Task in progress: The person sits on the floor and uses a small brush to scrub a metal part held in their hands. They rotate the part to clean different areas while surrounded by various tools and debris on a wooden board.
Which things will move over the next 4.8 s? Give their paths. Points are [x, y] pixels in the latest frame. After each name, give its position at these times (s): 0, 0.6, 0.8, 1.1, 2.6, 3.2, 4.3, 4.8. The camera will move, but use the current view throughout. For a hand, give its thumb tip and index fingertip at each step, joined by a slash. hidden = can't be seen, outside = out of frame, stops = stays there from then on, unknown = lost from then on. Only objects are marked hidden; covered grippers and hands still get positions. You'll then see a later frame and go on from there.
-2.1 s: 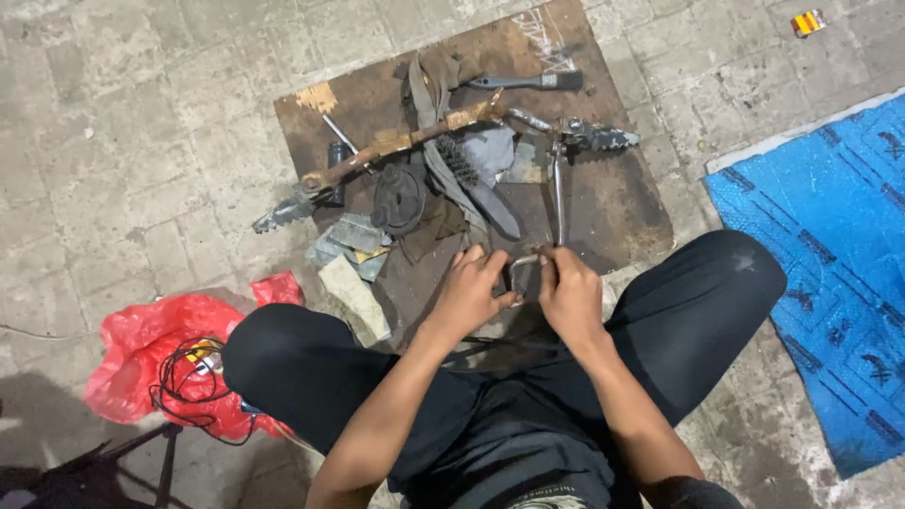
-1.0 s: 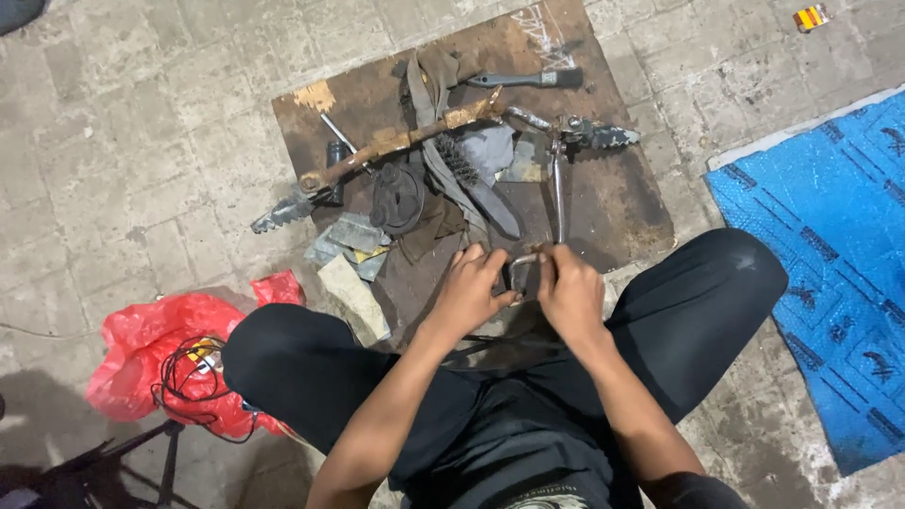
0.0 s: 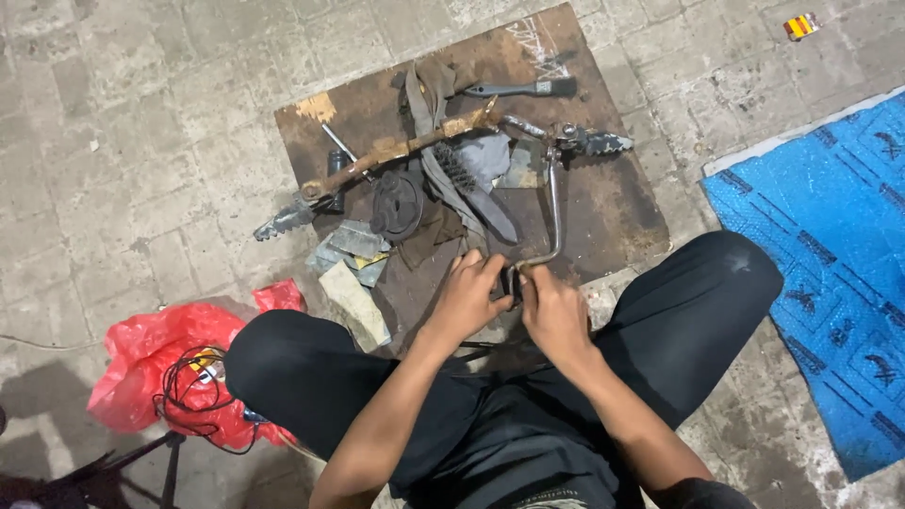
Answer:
small brown sandpaper strip: [523, 271] [521, 263] [522, 264] [520, 270] [529, 257] [533, 255] [529, 260] [526, 258]
right hand: [527, 283]/[524, 279] [528, 276]/[529, 276] [529, 275]/[528, 276] [521, 281]/[521, 280] [537, 272]/[538, 272] [540, 270]/[539, 267] [534, 276]/[534, 274] [529, 272]/[528, 272]

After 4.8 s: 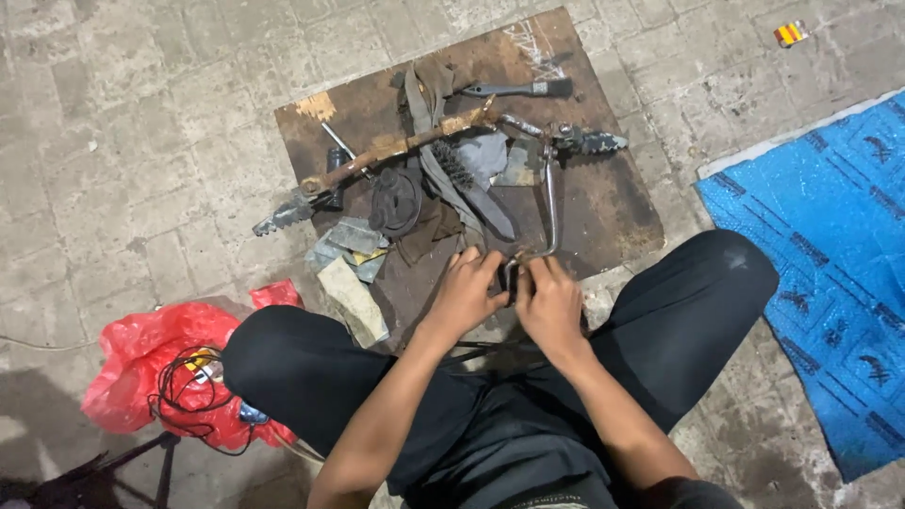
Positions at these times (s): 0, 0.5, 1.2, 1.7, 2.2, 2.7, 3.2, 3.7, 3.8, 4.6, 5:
small brown sandpaper strip: [522, 259] [532, 251] [537, 254] [531, 258] [542, 252] [524, 254] [523, 253] [535, 250] [537, 244] [557, 240] [553, 237]
left hand: [505, 299]/[503, 264] [505, 296]/[502, 262] [509, 297]/[502, 263] [509, 296]/[503, 262] [507, 292]/[503, 260] [509, 291]/[502, 265] [510, 289]/[502, 264] [511, 283]/[502, 259] [513, 280]/[505, 255] [518, 270]/[508, 252] [517, 271]/[507, 250]
right hand: [525, 273]/[523, 273] [539, 256]/[541, 260] [539, 258]/[532, 259] [530, 267]/[530, 260] [543, 264]/[544, 260] [523, 266]/[525, 262] [524, 263]/[525, 261] [533, 255]/[536, 255] [534, 248]/[538, 250] [545, 246]/[547, 238] [540, 243]/[544, 236]

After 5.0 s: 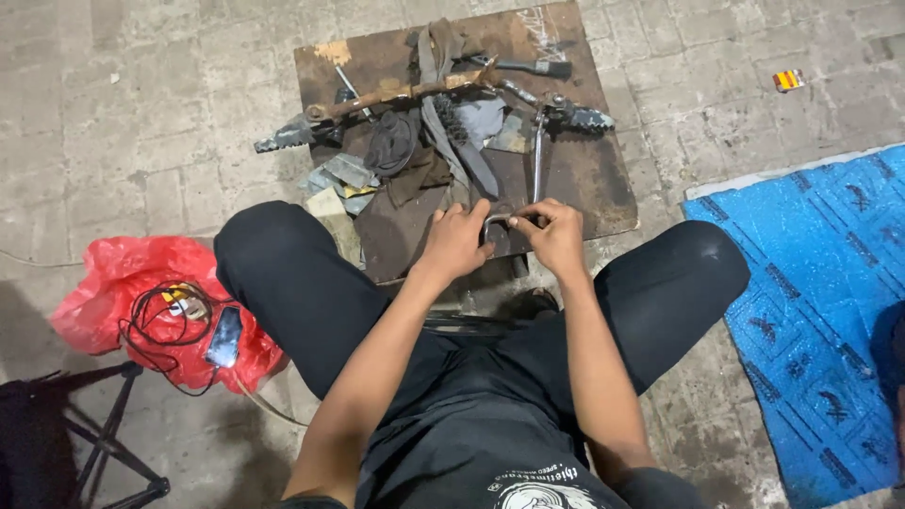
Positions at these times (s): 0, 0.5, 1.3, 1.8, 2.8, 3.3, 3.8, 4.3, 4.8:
small brown sandpaper strip: [526, 219] [529, 206] [513, 213] [509, 215] [519, 220] [502, 228] [508, 222] stops
right hand: [514, 224]/[518, 217] [522, 207]/[528, 205] [510, 216]/[513, 225] [505, 214]/[510, 225] [518, 217]/[521, 226] [496, 230]/[499, 233] [503, 224]/[506, 231] [517, 222]/[518, 222] [509, 223]/[508, 225]

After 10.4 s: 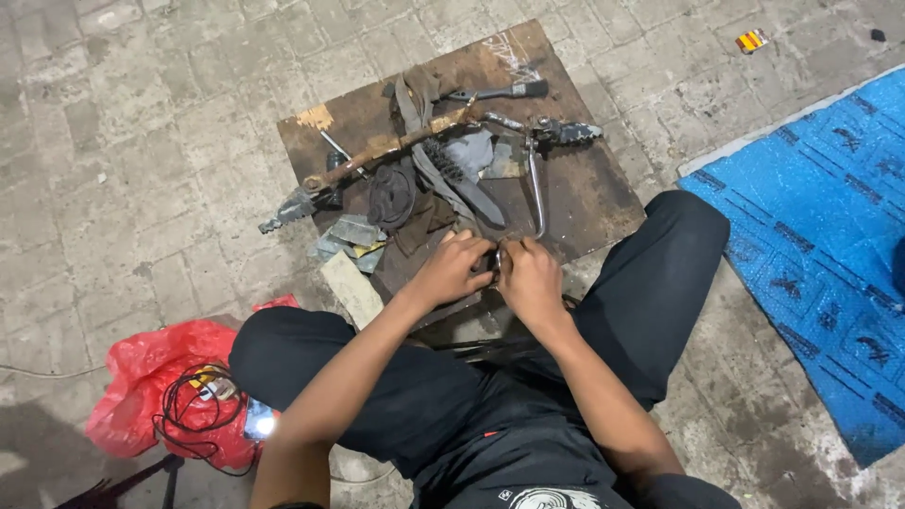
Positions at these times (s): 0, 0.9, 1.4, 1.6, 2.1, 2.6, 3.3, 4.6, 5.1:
left hand: [494, 278]/[482, 263] [493, 276]/[481, 264] [492, 277]/[483, 261] [491, 276]/[487, 255] [490, 276]/[491, 253] [493, 277]/[483, 262] [493, 279]/[496, 246] stops
right hand: [510, 258]/[508, 254] [512, 260]/[509, 254] [515, 253]/[510, 248] [516, 259]/[510, 255] [521, 250]/[517, 245] [525, 249]/[520, 244] [529, 248]/[523, 241] [536, 247]/[530, 239] [526, 258]/[521, 249]

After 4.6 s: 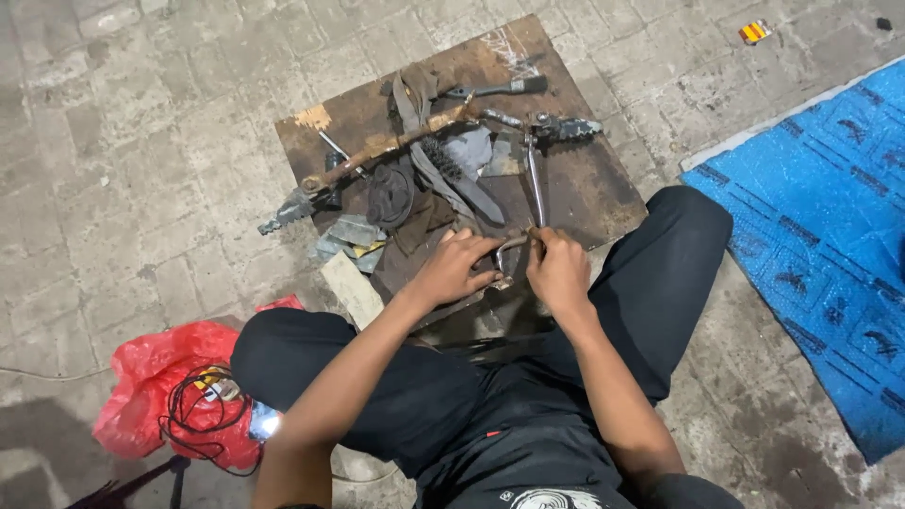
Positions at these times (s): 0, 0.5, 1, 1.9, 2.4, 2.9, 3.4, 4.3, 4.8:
left hand: [493, 275]/[500, 245] [494, 277]/[499, 246] [493, 275]/[499, 244] [468, 253]/[466, 227] [472, 263]/[461, 252] [503, 254]/[495, 253] [497, 241]/[498, 237] [459, 244]/[454, 221] [478, 240]/[474, 239]

